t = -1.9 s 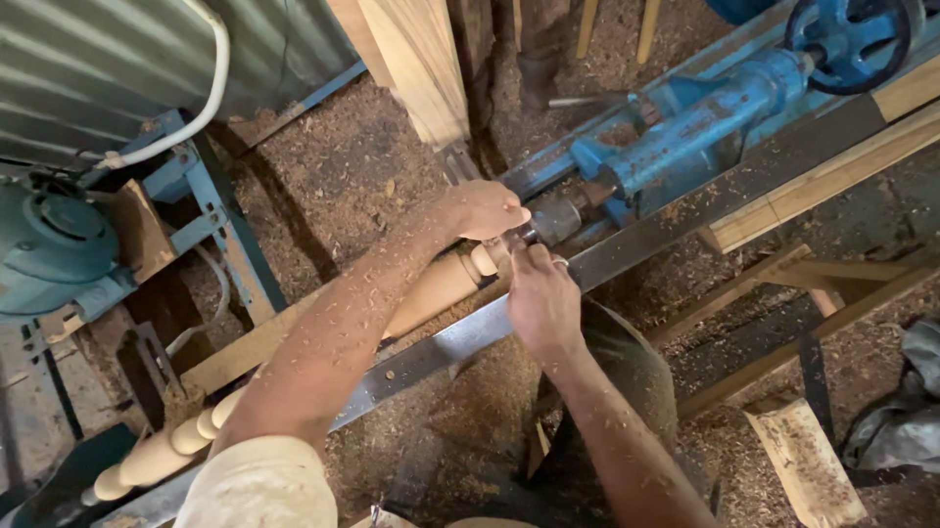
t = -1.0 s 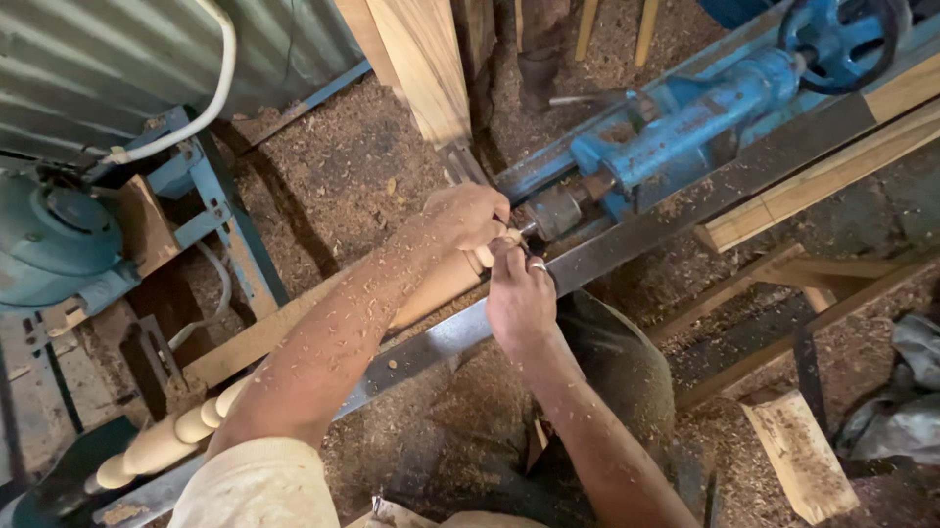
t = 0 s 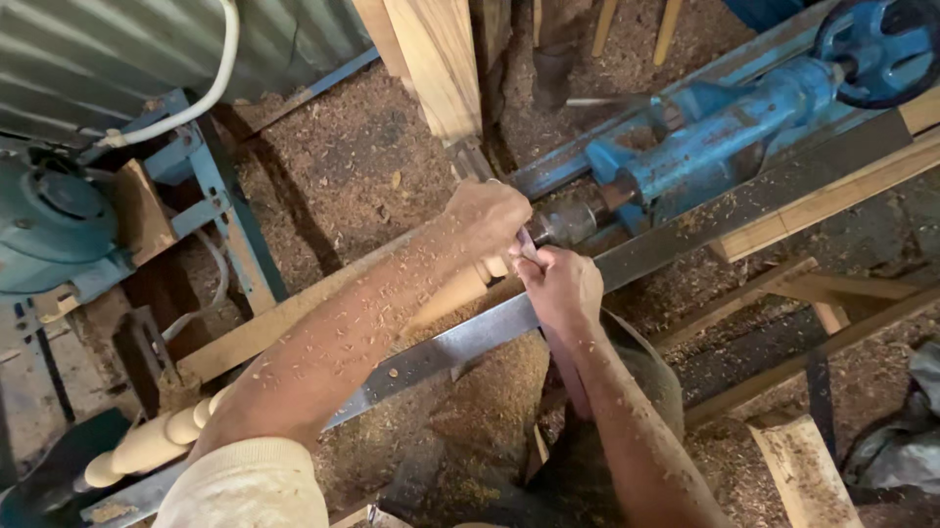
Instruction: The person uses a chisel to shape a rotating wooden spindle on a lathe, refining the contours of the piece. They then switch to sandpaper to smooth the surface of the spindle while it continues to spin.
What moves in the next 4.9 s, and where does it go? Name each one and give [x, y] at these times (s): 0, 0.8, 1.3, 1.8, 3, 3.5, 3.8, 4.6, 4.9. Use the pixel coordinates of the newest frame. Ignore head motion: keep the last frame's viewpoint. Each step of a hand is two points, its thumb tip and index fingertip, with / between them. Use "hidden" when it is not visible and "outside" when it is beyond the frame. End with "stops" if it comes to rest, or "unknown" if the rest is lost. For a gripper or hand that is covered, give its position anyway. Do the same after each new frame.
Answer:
reddish sandpaper strip: [558, 345] [562, 359] [562, 365] [567, 363] [566, 354] [525, 246] [526, 247] [580, 374] [580, 371]

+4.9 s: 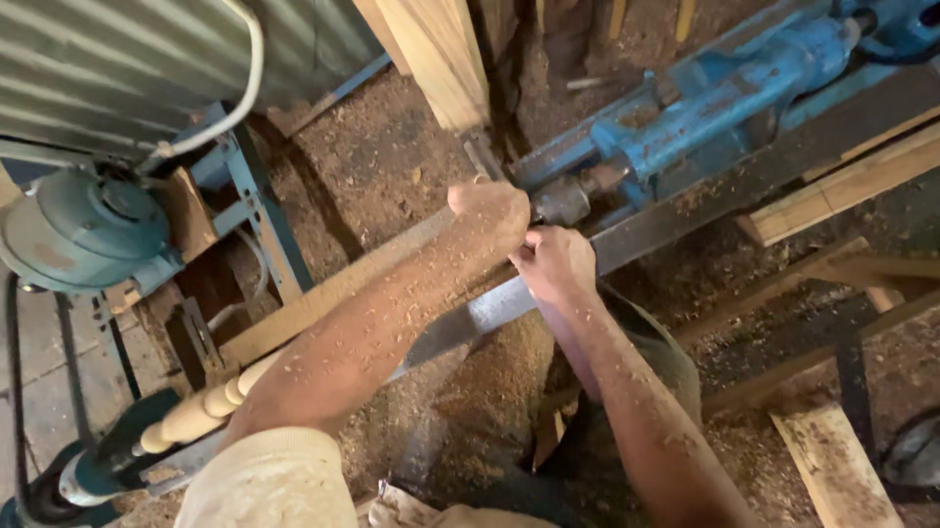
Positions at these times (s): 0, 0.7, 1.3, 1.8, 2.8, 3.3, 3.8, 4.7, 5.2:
reddish sandpaper strip: [579, 367] [558, 351] [540, 345] [525, 235] [601, 329] [571, 336] [551, 324] [553, 330] [561, 321]
left hand: [504, 233]/[502, 225] [510, 232]/[507, 218] [515, 224]/[514, 211] [524, 218]/[516, 221] [515, 239]/[510, 235] [510, 228]/[525, 218] [520, 231]/[524, 215] [524, 226]/[534, 217] [522, 218]/[533, 209]
right hand: [513, 247]/[522, 252] [514, 243]/[522, 241] [522, 245]/[533, 249] [525, 265]/[520, 235] [590, 259]/[589, 250] [541, 255]/[548, 255] [529, 249]/[541, 257] [529, 249]/[543, 251] [542, 243]/[549, 244]

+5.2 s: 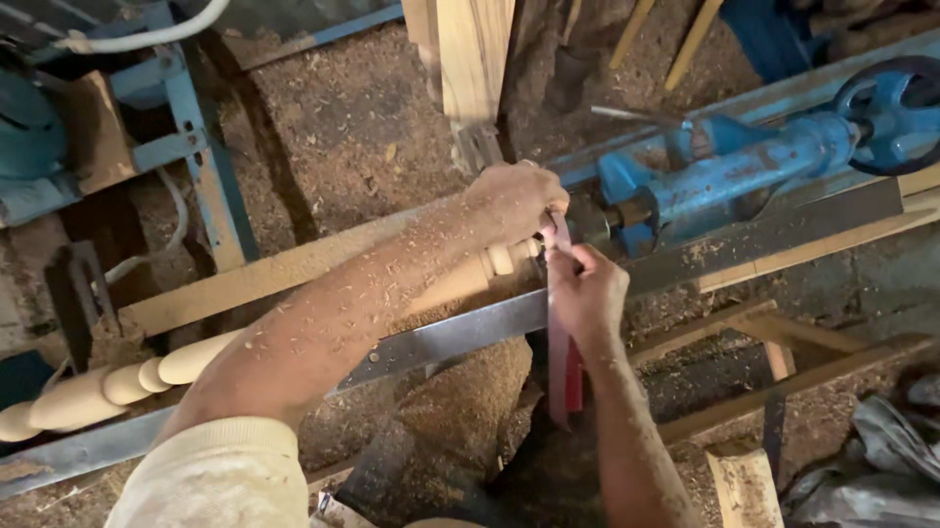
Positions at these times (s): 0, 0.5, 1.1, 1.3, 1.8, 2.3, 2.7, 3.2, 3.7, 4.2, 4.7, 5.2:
reddish sandpaper strip: [558, 330] [548, 332] [562, 243] [551, 244] [516, 248] [527, 250] [550, 332] [549, 333] [549, 325] [547, 329] [551, 334] [558, 334]
left hand: [537, 220]/[551, 213] [536, 221]/[543, 213] [532, 246]/[521, 239] [524, 230]/[526, 233] [529, 228]/[526, 228] [513, 226]/[526, 226] [530, 236]/[536, 222] [532, 239]/[536, 217] [540, 222]/[539, 202] [529, 224]/[525, 202] [523, 223]/[525, 207] [531, 220]/[532, 204]
right hand: [553, 249]/[556, 250] [546, 245]/[550, 236] [566, 264]/[564, 236] [558, 265]/[563, 242] [533, 280]/[545, 237] [527, 283]/[533, 257] [538, 251]/[545, 253] [540, 251]/[549, 262] [549, 245]/[554, 253] [542, 252]/[549, 258] [540, 251]/[554, 268] [547, 254]/[551, 255]

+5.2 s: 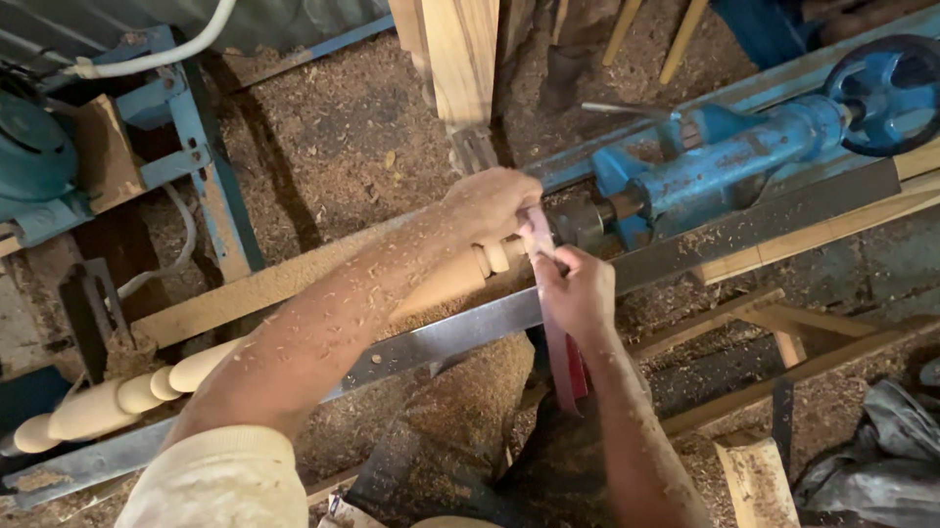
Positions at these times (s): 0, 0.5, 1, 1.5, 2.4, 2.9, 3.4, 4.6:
reddish sandpaper strip: [557, 334] [581, 300] [524, 241] [511, 251] [549, 348] [551, 339] [541, 347] [532, 339]
left hand: [526, 223]/[526, 208] [529, 233]/[513, 226] [523, 200]/[514, 217] [523, 236]/[513, 229] [519, 246]/[512, 223] [504, 246]/[500, 225] [521, 239]/[518, 220] [500, 240]/[510, 223]
right hand: [542, 255]/[546, 257] [576, 247]/[579, 238] [532, 273]/[540, 253] [512, 274]/[525, 243] [524, 251]/[531, 252] [520, 254]/[520, 249] [523, 250]/[533, 254] [514, 261]/[526, 270]

